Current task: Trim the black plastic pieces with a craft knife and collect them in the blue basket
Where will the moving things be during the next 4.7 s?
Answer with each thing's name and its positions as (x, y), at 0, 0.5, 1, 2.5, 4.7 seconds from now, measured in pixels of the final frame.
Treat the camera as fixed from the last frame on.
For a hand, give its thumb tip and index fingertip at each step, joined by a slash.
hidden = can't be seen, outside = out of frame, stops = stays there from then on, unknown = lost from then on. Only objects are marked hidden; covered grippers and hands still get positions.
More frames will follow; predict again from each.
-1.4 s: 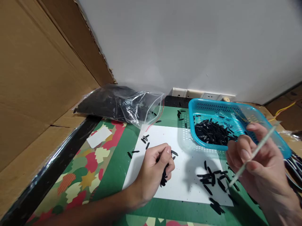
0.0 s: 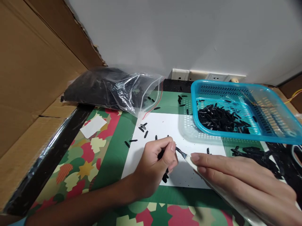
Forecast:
pale green craft knife: (222, 191) (220, 197) (239, 194) hidden hidden
handful of black plastic pieces: (164, 164) (166, 169) (165, 168) (166, 171) (164, 168)
small black plastic piece: (181, 153) (182, 153) (183, 158) (179, 150) (181, 152)
left hand: (177, 141)/(170, 165) (179, 142)/(172, 169) (181, 147)/(170, 171) (181, 139)/(174, 160) (182, 139)/(170, 157)
right hand: (229, 197)/(200, 175) (202, 176)/(191, 177) (202, 172)/(210, 181) (198, 171)/(185, 180) (195, 167)/(186, 179)

